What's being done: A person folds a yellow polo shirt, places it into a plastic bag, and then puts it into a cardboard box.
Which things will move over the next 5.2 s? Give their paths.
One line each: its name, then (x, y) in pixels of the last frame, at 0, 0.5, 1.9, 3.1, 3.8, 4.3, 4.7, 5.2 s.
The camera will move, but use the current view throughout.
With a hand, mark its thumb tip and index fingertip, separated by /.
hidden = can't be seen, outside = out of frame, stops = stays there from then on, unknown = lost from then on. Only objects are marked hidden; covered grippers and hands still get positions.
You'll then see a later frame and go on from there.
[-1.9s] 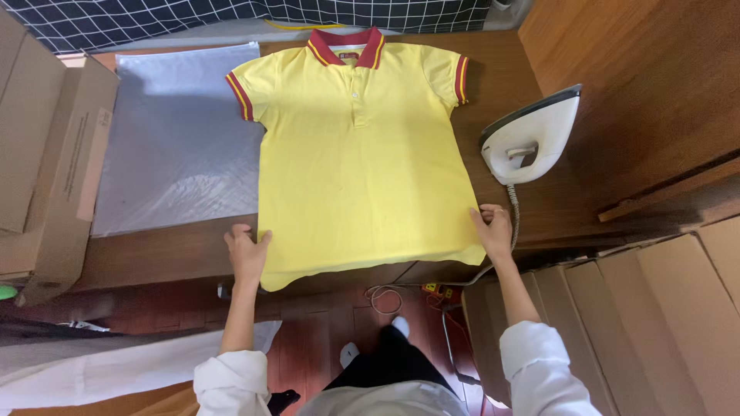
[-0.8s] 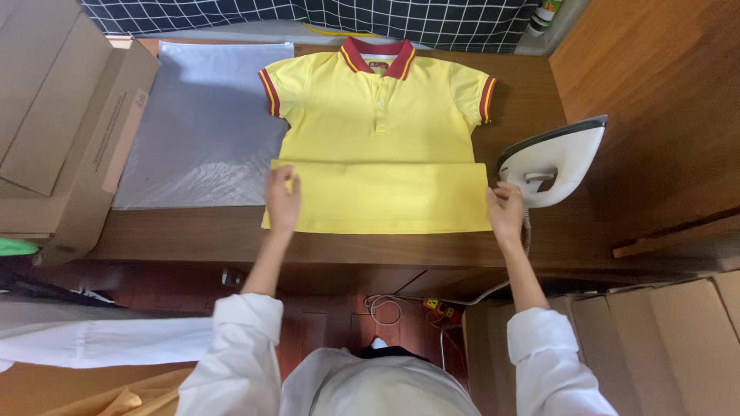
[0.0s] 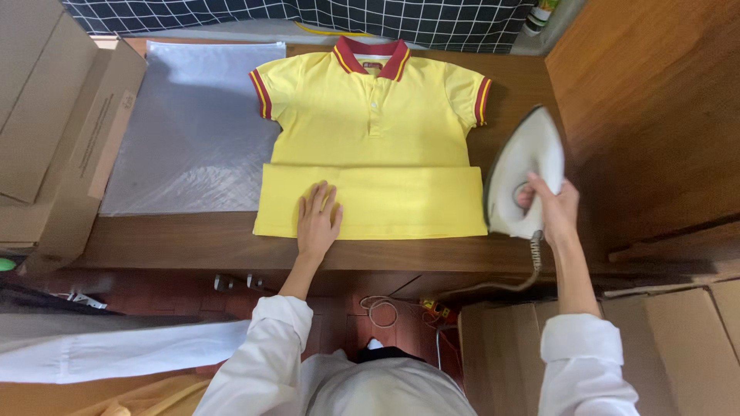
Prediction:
white clothes iron: (526, 173) (398, 212) (458, 215) (458, 207) (356, 204) (297, 210) (254, 219) (394, 188)
left hand: (340, 207)/(335, 189) (352, 186)/(354, 171) (361, 185)/(352, 167) (380, 160)/(381, 157) (372, 198)/(367, 197) (310, 198)/(301, 204) (262, 205)/(258, 210) (389, 194)/(385, 209)
right hand: (529, 174)/(534, 181) (391, 191)/(395, 194) (453, 192)/(456, 197) (480, 153)/(468, 172) (399, 187)/(401, 174) (388, 196)/(395, 177) (388, 197)/(395, 177) (423, 160)/(399, 167)

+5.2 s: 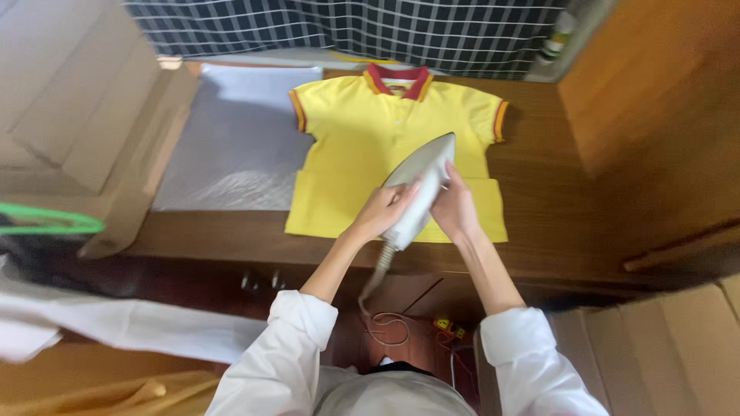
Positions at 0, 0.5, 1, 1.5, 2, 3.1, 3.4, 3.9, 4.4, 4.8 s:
yellow polo shirt with red collar: (394, 153) (394, 153) (394, 153) (394, 153) (394, 153) (394, 153) (396, 159) (394, 144) (394, 165) (398, 246)
white clothes iron: (419, 188) (584, 228) (585, 217) (583, 209) (588, 204) stops
left hand: (416, 189)/(411, 205) (371, 194)/(373, 192) (371, 198)/(365, 190) (370, 197)/(365, 189) (343, 166)/(343, 161) (346, 97)/(345, 82) (347, 103)/(340, 88) (361, 81)/(347, 77) (334, 105)/(322, 102) (320, 201)/(308, 205)
right hand: (447, 160)/(424, 169) (636, 214)/(610, 230) (633, 224)/(600, 232) (627, 223)/(578, 232) (513, 171)/(518, 169) (440, 105)/(447, 89) (439, 104)/(449, 83) (437, 101)/(450, 93) (470, 129)/(486, 123) (480, 207)/(489, 204)

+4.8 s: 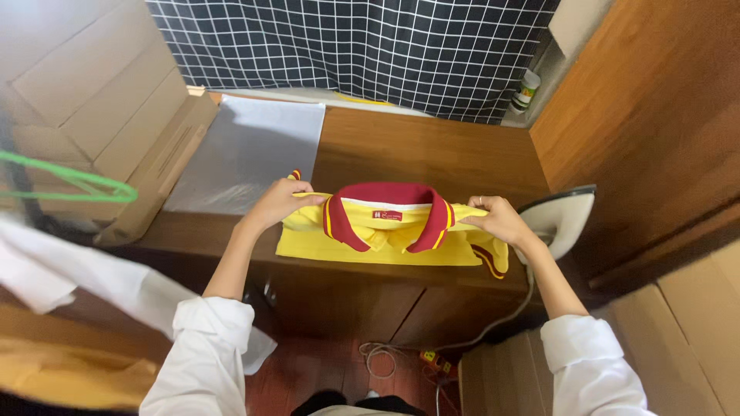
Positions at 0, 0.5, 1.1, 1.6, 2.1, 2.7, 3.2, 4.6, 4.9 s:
yellow polo shirt with red collar: (387, 235) (355, 370) outside outside outside outside outside (354, 293) (375, 249)
left hand: (323, 202)/(312, 206) (279, 322)/(261, 325) (335, 348)/(333, 358) (406, 360)/(396, 354) (361, 324)/(375, 325) (420, 392)/(421, 332) (406, 388)/(411, 366) (281, 237)/(268, 231) (312, 177)/(302, 172)
right hand: (460, 219)/(468, 216) (440, 353)/(448, 364) (439, 394)/(434, 399) (370, 403)/(399, 359) (458, 401)/(432, 415) (423, 403)/(420, 393) (422, 393)/(419, 396) (469, 271)/(482, 270) (474, 202)/(484, 203)

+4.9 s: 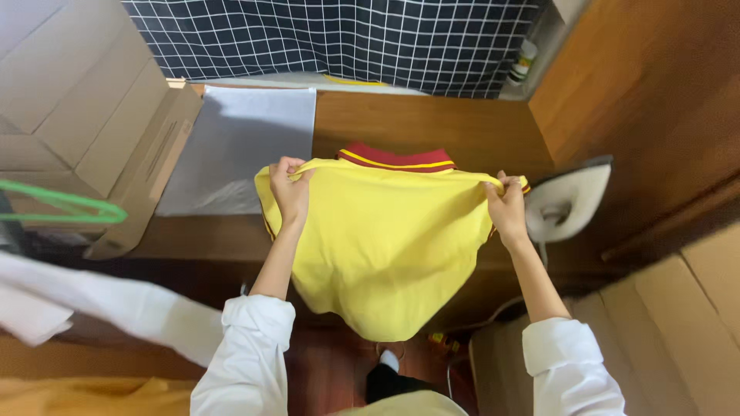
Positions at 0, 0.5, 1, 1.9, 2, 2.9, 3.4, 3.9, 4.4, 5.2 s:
yellow polo shirt with red collar: (384, 240) (385, 205) (384, 207) (384, 207) (384, 207) (384, 210) (383, 195) (382, 204) stops
left hand: (313, 170)/(303, 166) (323, 119)/(314, 117) (351, 139)/(345, 128) (373, 146)/(365, 136) (374, 142)/(366, 133) (297, 128)/(282, 131) (297, 101)/(293, 99) (331, 118)/(322, 107) (349, 116)/(340, 100) (353, 117)/(344, 109)
right hand: (488, 185)/(497, 184) (463, 124)/(471, 127) (429, 138)/(442, 119) (413, 149)/(423, 136) (413, 147)/(422, 132) (452, 134)/(464, 143) (450, 118)/(462, 107) (435, 118)/(447, 113) (407, 112)/(420, 99) (404, 120)/(419, 110)

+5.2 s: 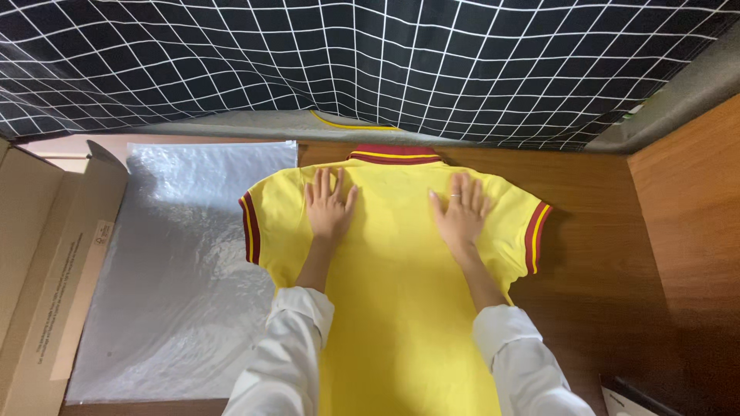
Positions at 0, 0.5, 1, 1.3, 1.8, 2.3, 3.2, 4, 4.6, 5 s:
left hand: (355, 189)/(342, 172) (324, 195)/(311, 174) (286, 187)/(276, 173) (298, 192)/(286, 176) (377, 238)/(366, 214) (364, 259)/(352, 238) (269, 292)/(268, 288) (268, 286)/(263, 283) (278, 271)/(280, 267) (280, 271)/(272, 268)
right hand: (433, 196)/(457, 177) (457, 197)/(479, 178) (466, 196)/(479, 177) (478, 200)/(502, 186) (390, 244)/(400, 216) (428, 269)/(437, 244) (497, 309)/(517, 291) (516, 313)/(528, 300) (517, 277)/(524, 278) (511, 270)/(519, 274)

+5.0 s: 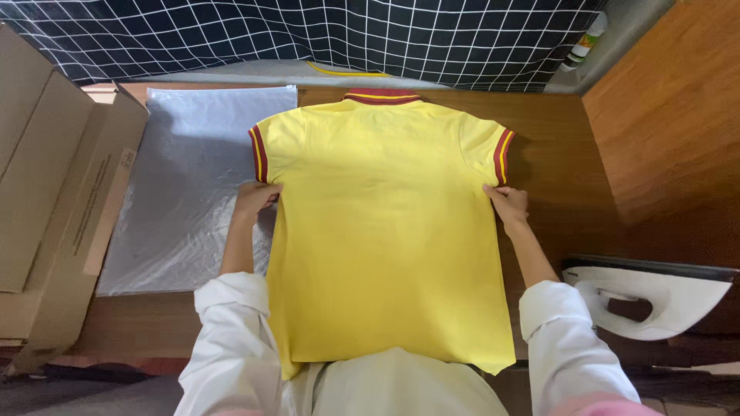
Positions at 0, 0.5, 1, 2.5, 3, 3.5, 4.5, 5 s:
left hand: (282, 185)/(275, 188) (282, 179)/(270, 180) (282, 176)/(274, 183) (292, 189)/(294, 195) (294, 202)/(290, 202) (268, 208)/(261, 208) (284, 178)/(271, 189) (281, 174)/(268, 188)

